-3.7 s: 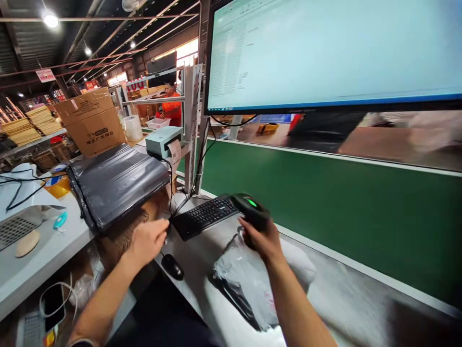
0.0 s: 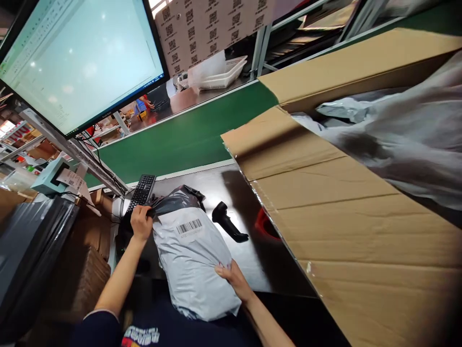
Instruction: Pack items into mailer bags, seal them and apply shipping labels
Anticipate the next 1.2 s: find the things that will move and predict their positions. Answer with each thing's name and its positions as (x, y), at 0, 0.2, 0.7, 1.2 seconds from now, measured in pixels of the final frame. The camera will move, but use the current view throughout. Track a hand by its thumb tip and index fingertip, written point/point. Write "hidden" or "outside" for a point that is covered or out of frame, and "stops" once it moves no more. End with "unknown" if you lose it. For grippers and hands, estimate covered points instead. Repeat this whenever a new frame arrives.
white plastic package with barcode: hidden (189, 254) (199, 246) (190, 259)
left hand: (147, 216)/(152, 209) (145, 207)/(147, 201) (163, 222)/(166, 217) (166, 230)/(172, 227)

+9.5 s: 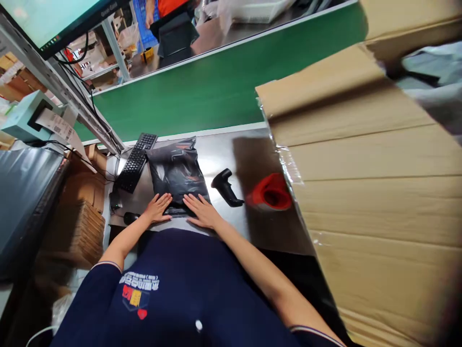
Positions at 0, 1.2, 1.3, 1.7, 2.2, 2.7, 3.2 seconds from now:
left hand: (171, 218)/(171, 199) (167, 210)/(171, 208) (162, 209)/(170, 204) (158, 210)/(166, 207) (156, 201)/(161, 200) (151, 191)/(149, 193) (141, 193)/(137, 189)
right hand: (188, 218)/(183, 201) (199, 212)/(188, 205) (200, 209)/(190, 204) (202, 208)/(193, 204) (197, 192)/(195, 196) (190, 186)/(195, 194) (192, 186)/(196, 191)

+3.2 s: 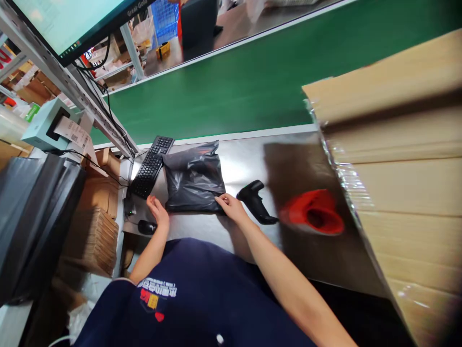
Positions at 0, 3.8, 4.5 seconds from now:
white shipping label: (73, 132) (192, 172) hidden
left hand: (156, 201)/(152, 196) (177, 201)/(176, 196) (205, 174)/(199, 158)
right hand: (214, 197)/(218, 202) (197, 169)/(199, 173) (227, 210)/(235, 204)

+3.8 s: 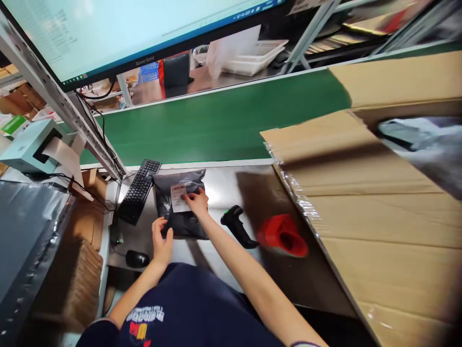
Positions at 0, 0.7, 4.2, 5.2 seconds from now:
left hand: (168, 229)/(167, 223) (191, 200)/(186, 183) unknown
right hand: (184, 195)/(186, 198) (214, 236)/(219, 230) unknown

